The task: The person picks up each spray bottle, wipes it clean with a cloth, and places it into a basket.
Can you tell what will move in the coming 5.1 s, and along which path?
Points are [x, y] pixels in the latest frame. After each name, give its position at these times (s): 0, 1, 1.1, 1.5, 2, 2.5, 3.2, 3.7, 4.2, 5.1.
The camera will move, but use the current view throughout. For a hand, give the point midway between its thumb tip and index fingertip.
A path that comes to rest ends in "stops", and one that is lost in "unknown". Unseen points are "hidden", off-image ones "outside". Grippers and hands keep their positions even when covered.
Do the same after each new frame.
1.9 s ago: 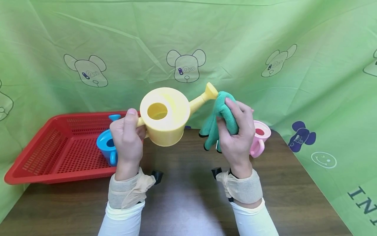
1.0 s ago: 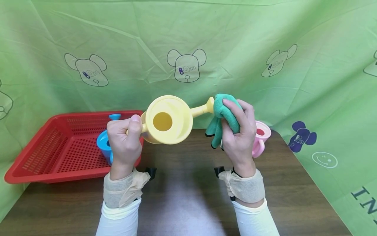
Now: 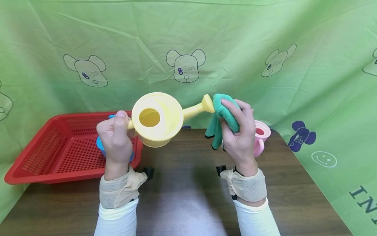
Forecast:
yellow watering can: [158, 119] [160, 121] [160, 122] [160, 125] [166, 132] [163, 133] [152, 114] [142, 107] [138, 105] [140, 103]
green cleaning cloth: [224, 118] [211, 125] [211, 126] [204, 131] [201, 125] [205, 141] [199, 131] [193, 133] [186, 138] [181, 141]
left hand: [126, 126] [126, 122] [127, 122] [128, 122] [136, 123] [134, 121] [121, 120] [113, 121] [114, 125] [120, 123]
right hand: [225, 108] [216, 112] [215, 113] [206, 118] [199, 124] [211, 123] [198, 124] [192, 128] [184, 137] [180, 142]

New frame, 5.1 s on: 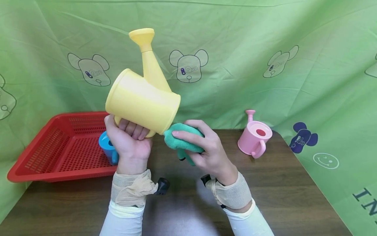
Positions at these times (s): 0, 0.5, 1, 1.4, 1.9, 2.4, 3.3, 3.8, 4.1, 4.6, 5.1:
yellow watering can: [143, 101] [153, 104] [157, 106] [153, 105] [148, 104] [145, 102] [150, 102] [152, 102] [162, 105] [169, 109] [168, 110]
green cleaning cloth: [184, 140] [198, 130] [202, 128] [199, 130] [191, 134] [186, 138] [189, 137] [193, 131] [197, 129] [202, 128] [201, 129]
left hand: [124, 121] [131, 118] [136, 119] [134, 119] [131, 120] [128, 119] [129, 118] [126, 118] [140, 119] [148, 122] [153, 125]
right hand: [183, 140] [197, 125] [203, 120] [198, 122] [189, 129] [183, 137] [188, 134] [193, 125] [196, 123] [203, 122] [201, 121]

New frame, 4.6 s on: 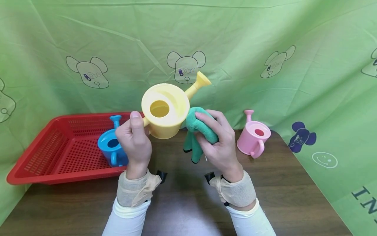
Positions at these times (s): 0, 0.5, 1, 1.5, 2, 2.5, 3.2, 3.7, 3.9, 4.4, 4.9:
yellow watering can: [166, 110] [165, 112] [164, 113] [174, 127] [171, 126] [169, 124] [172, 126] [174, 132] [171, 128] [170, 127] [161, 114]
green cleaning cloth: [199, 129] [198, 129] [200, 128] [202, 126] [193, 131] [195, 135] [200, 131] [205, 129] [208, 128] [210, 127] [199, 136]
left hand: [145, 123] [150, 126] [157, 131] [173, 135] [168, 131] [163, 129] [166, 132] [168, 135] [164, 135] [157, 134] [134, 127]
right hand: [200, 123] [198, 122] [199, 120] [199, 119] [193, 129] [193, 133] [199, 127] [204, 122] [207, 121] [209, 122] [197, 133]

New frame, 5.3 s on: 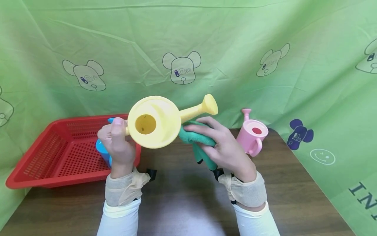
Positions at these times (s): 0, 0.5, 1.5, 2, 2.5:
yellow watering can: [155, 123] [145, 138] [192, 175] [192, 184] [192, 178]
green cleaning cloth: [197, 138] [198, 147] [201, 139] [195, 141] [205, 145]
left hand: [124, 131] [113, 135] [170, 160] [172, 164] [176, 160]
right hand: [194, 134] [195, 134] [200, 142] [195, 143] [204, 150]

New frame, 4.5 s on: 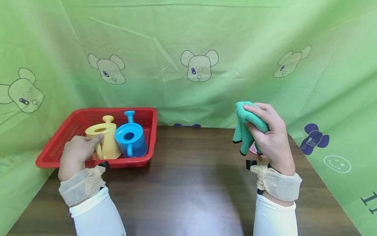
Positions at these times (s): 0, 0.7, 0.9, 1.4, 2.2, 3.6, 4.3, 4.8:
green cleaning cloth: [247, 123] [249, 122] [252, 122] [316, 119] [347, 128] [316, 118] [252, 116] [227, 119]
pink watering can: [254, 149] [254, 149] [254, 149] [254, 149] [266, 135] [212, 126] [182, 113] [187, 112]
left hand: [100, 145] [96, 146] [83, 132] [170, 120] [271, 146] [198, 117] [161, 110] [164, 111]
right hand: [250, 115] [252, 114] [256, 113] [331, 105] [375, 115] [334, 104] [256, 105] [232, 106]

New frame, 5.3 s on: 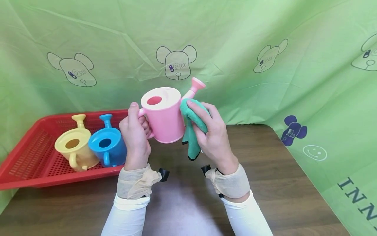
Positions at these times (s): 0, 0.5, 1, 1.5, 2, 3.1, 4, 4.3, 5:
green cleaning cloth: [192, 123] [190, 125] [189, 127] [186, 130] [185, 132] [182, 135] [183, 131] [186, 127] [185, 127]
pink watering can: [163, 115] [162, 114] [159, 113] [151, 108] [143, 105] [138, 103] [151, 106] [158, 109] [159, 110]
left hand: [142, 113] [144, 114] [142, 114] [134, 115] [127, 115] [121, 117] [138, 113] [145, 113] [148, 116]
right hand: [194, 111] [190, 113] [187, 115] [184, 119] [182, 121] [179, 124] [181, 121] [185, 116] [185, 117]

